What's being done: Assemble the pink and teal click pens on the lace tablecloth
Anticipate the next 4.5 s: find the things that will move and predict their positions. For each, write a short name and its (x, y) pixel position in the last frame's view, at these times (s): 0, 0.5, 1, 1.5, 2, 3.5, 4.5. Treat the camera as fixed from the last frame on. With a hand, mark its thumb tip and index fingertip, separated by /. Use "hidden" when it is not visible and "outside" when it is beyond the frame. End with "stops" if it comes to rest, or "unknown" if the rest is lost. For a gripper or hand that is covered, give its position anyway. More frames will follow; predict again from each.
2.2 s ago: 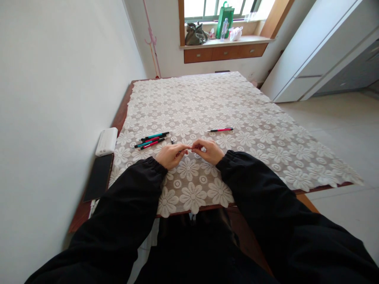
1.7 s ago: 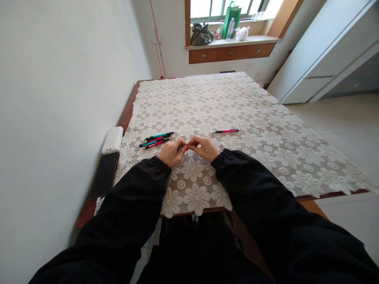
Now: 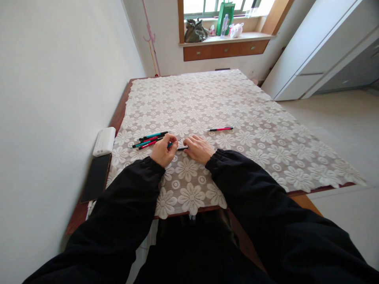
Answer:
teal click pen: (170, 145) (170, 145) (171, 146) (172, 146) (174, 147) (175, 146) (179, 144)
black pen barrel: (182, 148) (184, 148) (192, 138) (190, 139) stops
left hand: (177, 143)/(176, 143) (177, 142)/(178, 138) (178, 142)/(179, 143) (178, 144)/(180, 143) (181, 146)/(182, 146) stops
right hand: (185, 150)/(182, 145) (186, 149)/(181, 150) (190, 134)/(195, 131) (189, 137)/(196, 133) (187, 141)/(192, 136) (187, 139)/(190, 137) (184, 141)/(190, 139)

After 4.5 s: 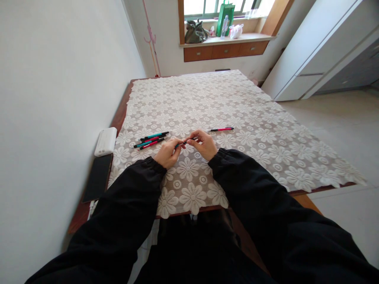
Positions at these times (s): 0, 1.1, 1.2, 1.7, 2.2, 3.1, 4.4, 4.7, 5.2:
left hand: (181, 147)/(185, 147) (181, 146)/(181, 143) (182, 146)/(181, 144) (183, 147)/(182, 145) (183, 147)/(183, 146) (183, 146)/(181, 145) (183, 145)/(183, 147) (182, 145)/(183, 144) (180, 142)/(178, 140)
right hand: (185, 141)/(190, 139) (188, 144)/(187, 142) (188, 144)/(187, 143) (187, 139)/(194, 151) (186, 143)/(189, 149) (185, 145)/(184, 144) (186, 143)/(196, 151) (184, 145)/(189, 149) (186, 149)/(181, 140)

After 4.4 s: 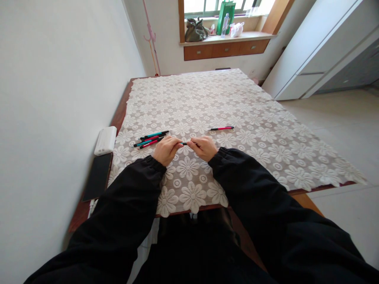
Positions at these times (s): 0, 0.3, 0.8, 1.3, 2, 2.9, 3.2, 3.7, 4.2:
teal click pen: (185, 144) (184, 142) (180, 141) (202, 131) (207, 133) (208, 134) (206, 136) (205, 136) (211, 135)
teal click pen: (155, 136) (155, 136) (155, 136) (155, 136) (159, 136) (162, 137) (164, 137) (169, 140) (183, 143)
left hand: (183, 144)/(183, 146) (182, 143)/(183, 143) (180, 141)/(178, 139) (175, 143)/(169, 131) (166, 140)/(169, 133) (169, 138)/(171, 136) (171, 137)/(174, 135) (175, 140)/(174, 138) (178, 144)/(175, 138)
right hand: (186, 142)/(196, 150) (184, 144)/(189, 148) (186, 148)/(181, 139) (203, 133)/(204, 132) (210, 135)/(207, 130) (209, 134)/(206, 133) (206, 136)/(202, 136) (198, 137)/(195, 133) (190, 145)/(186, 142)

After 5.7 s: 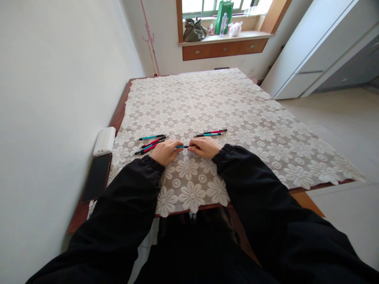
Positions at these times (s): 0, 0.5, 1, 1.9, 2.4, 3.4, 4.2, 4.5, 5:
left hand: (182, 149)/(183, 146) (183, 148)/(181, 146) (181, 149)/(180, 151) (184, 149)/(184, 147) (182, 150)/(179, 154) (186, 148)/(185, 146) (184, 150)/(182, 153) (183, 149)/(177, 158) (182, 147)/(183, 149)
right hand: (188, 148)/(192, 150) (188, 148)/(192, 151) (187, 149)/(192, 151) (187, 149)/(187, 149) (186, 151)/(188, 152) (183, 152)/(179, 137) (185, 150)/(190, 152) (184, 153)/(188, 152) (185, 149)/(187, 150)

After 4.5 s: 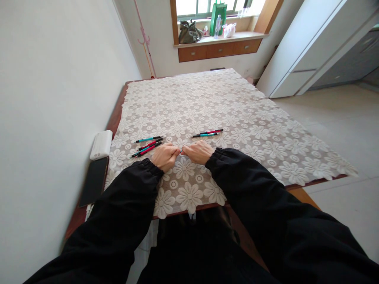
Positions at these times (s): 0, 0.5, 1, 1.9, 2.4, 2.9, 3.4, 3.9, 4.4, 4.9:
left hand: (180, 150)/(174, 160) (178, 148)/(180, 150) (180, 147)/(179, 150) (180, 147)/(179, 153) (179, 147)/(176, 154) (180, 152)/(180, 153) (179, 148)/(181, 150) (171, 145)/(174, 146) (174, 147)/(175, 147) (175, 147)/(176, 148)
right hand: (181, 154)/(185, 153) (181, 150)/(184, 151) (182, 151)/(183, 151) (183, 150)/(181, 149) (182, 152)/(182, 150) (182, 152)/(182, 153) (186, 150)/(182, 149) (185, 146)/(187, 148) (187, 150)/(187, 151) (188, 150)/(187, 152)

